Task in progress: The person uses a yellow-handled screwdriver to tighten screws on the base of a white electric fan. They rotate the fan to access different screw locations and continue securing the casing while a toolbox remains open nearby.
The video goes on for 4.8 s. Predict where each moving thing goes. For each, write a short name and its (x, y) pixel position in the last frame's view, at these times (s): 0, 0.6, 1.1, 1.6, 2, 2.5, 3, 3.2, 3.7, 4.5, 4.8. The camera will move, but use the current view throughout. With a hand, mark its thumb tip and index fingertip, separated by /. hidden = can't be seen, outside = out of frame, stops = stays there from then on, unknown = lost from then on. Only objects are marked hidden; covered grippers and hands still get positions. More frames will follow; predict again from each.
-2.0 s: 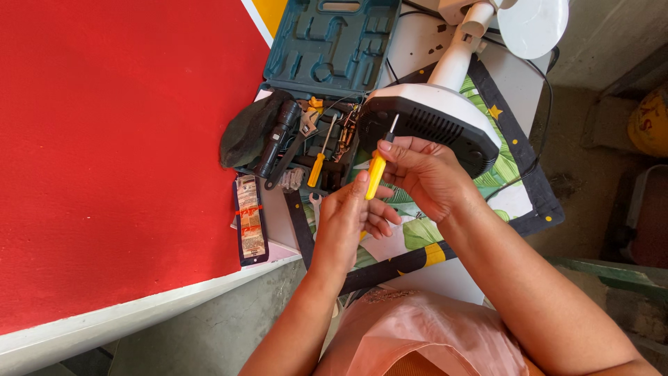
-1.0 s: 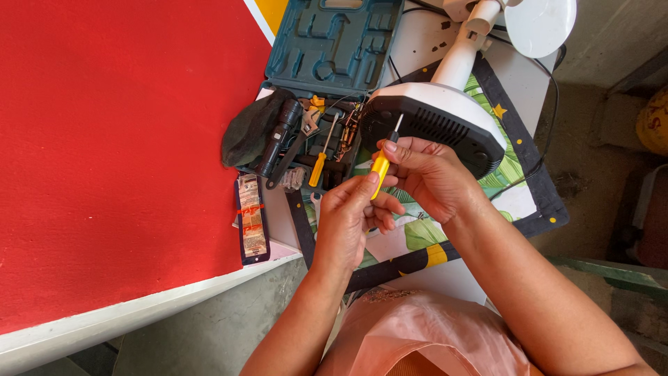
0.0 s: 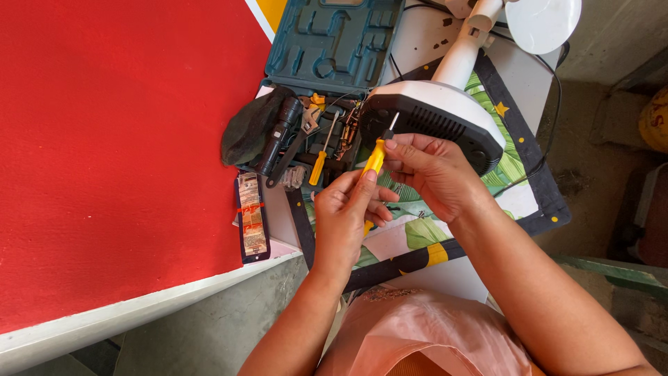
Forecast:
left hand: (369, 172)/(384, 171) (359, 169)/(380, 165) (364, 168)/(386, 168) (370, 173)/(361, 154) (359, 170)/(363, 155) (358, 168)/(372, 160) (378, 170)/(366, 144) (344, 163)/(387, 166) (374, 170)/(366, 152) (363, 167)/(378, 170) (375, 173)/(364, 151)
right hand: (392, 144)/(387, 145) (393, 140)/(386, 142) (400, 136)/(383, 116) (389, 140)/(376, 121) (394, 135)/(382, 119) (389, 139)/(377, 119) (392, 134)/(384, 120) (393, 136)/(383, 122) (391, 150)/(373, 131) stops

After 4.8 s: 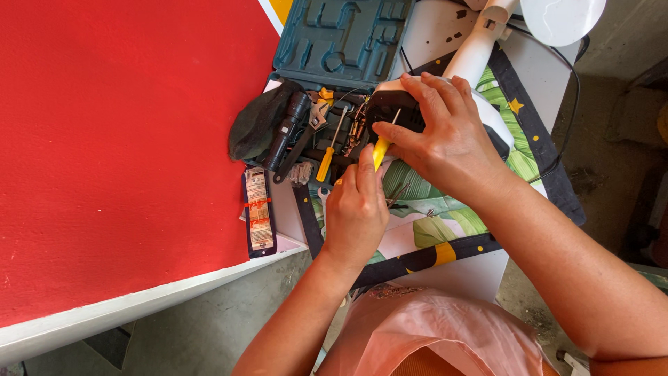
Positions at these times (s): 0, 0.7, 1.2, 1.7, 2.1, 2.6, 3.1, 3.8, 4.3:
yellow-handled screwdriver with black collar: (382, 145) (384, 147) (384, 148) (381, 150) (366, 175) (369, 193) (366, 201) stops
left hand: (382, 170)/(371, 147) (368, 166)/(390, 168) (389, 169)/(374, 150) (378, 168)/(391, 170) (358, 201)/(356, 189) (386, 213)/(388, 202) (420, 215)/(425, 212) (416, 227)/(417, 221) (416, 221)/(414, 214)
right hand: (394, 152)/(379, 126) (396, 150)/(381, 124) (399, 144)/(387, 122) (397, 148)/(385, 124) (407, 137)/(393, 109) (480, 218)/(475, 209) (464, 221)/(460, 213) (436, 212)/(429, 213) (435, 208)/(428, 210)

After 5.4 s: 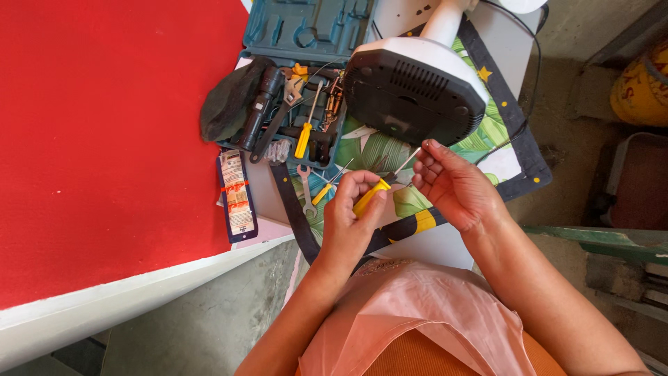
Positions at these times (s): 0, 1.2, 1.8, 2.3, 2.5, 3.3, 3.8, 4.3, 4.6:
yellow-handled screwdriver with black collar: (384, 185) (418, 158) (431, 150) (436, 141) (438, 135) (445, 117) (439, 147) stops
small screw: (425, 145) (449, 108) (452, 102) (452, 101) hidden hidden hidden hidden hidden
left hand: (382, 194)/(377, 182) (413, 172)/(405, 155) (431, 165)/(420, 149) (442, 151)/(429, 140) (443, 142)/(431, 136) (446, 141)/(443, 129) (412, 146)/(432, 169) (444, 166)/(436, 163) (423, 161)/(444, 161)
right hand: (436, 144)/(428, 146) (454, 115)/(450, 114) (459, 107)/(452, 106) (459, 108)/(455, 106) (461, 121)/(452, 117) (457, 118)/(454, 125) (453, 115)/(448, 119) (440, 121)/(444, 135) (445, 120)/(448, 134)

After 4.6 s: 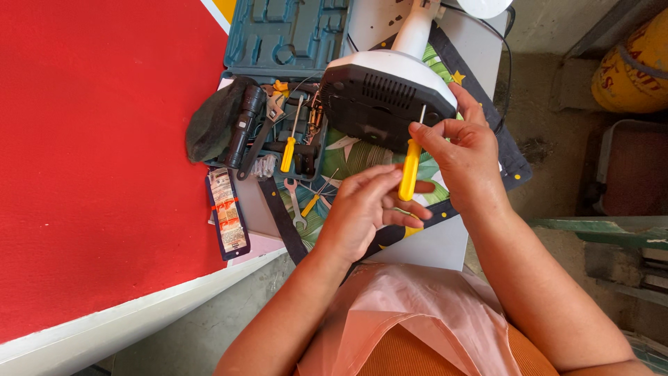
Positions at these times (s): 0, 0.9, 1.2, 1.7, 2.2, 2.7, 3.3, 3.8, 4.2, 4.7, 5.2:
left hand: (395, 170)/(416, 168) (393, 172)/(420, 176) (389, 173)/(406, 174) (388, 176)/(405, 175) (409, 186)/(402, 177) (403, 177)/(412, 184) (413, 182)/(417, 175) (408, 176)/(426, 181) (398, 167)/(428, 172) (384, 167)/(424, 173) (390, 172)/(427, 177)
right hand: (415, 128)/(420, 141) (410, 138)/(415, 148) (434, 173)/(449, 147) outside/(406, 329) (405, 154)/(413, 158) (424, 147)/(409, 151) (421, 147)/(422, 148) (418, 146)/(416, 147) (423, 145)/(408, 137) (427, 143)/(425, 140) (418, 148)/(410, 138)

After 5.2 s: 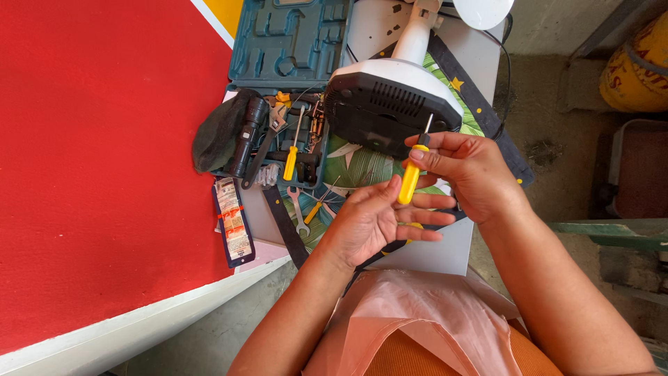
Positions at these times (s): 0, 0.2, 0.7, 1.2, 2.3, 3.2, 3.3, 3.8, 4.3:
yellow-handled screwdriver with black collar: (416, 160) (418, 160) (418, 159) (417, 159) (419, 155) (416, 153) (411, 152) (398, 156) (402, 156)
white electric fan with black base: (403, 79) (403, 79) (403, 79) (403, 79) (403, 79) (400, 79) (396, 76) (389, 74) (389, 74)
left hand: (391, 178)/(428, 182) (403, 179)/(430, 179) (400, 175)/(426, 172) (391, 173)/(419, 177) (411, 185)/(422, 173) (394, 178)/(426, 176) (391, 179)/(421, 175) (376, 181)/(405, 177) (389, 182)/(409, 179)
right hand: (418, 153)/(410, 144) (425, 152)/(412, 145) (429, 147)/(426, 145) (427, 147)/(424, 145) (425, 144)/(441, 150) (423, 148)/(443, 95) (421, 145)/(440, 97) (442, 146)/(463, 128) (397, 153)/(413, 152)

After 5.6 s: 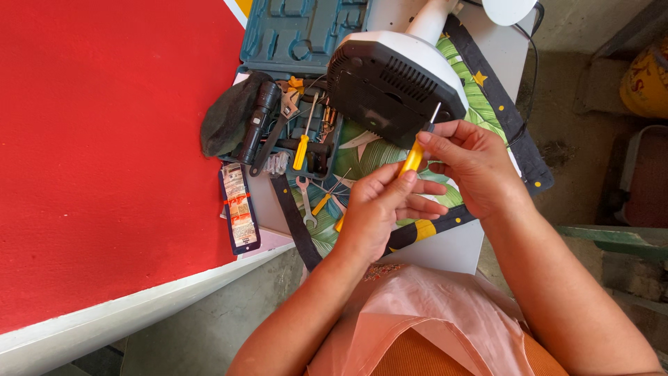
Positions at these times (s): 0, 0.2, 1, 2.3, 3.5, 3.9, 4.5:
left hand: (408, 170)/(428, 166) (425, 180)/(429, 160) (400, 166)/(425, 168) (422, 178)/(408, 149) (378, 160)/(413, 161) (401, 173)/(418, 169) (388, 165)/(407, 164)
right hand: (428, 138)/(429, 136) (427, 139)/(433, 136) (430, 141)/(437, 142) (428, 133)/(415, 120) (428, 135)/(419, 123) (429, 138)/(422, 117) (426, 132)/(423, 115)

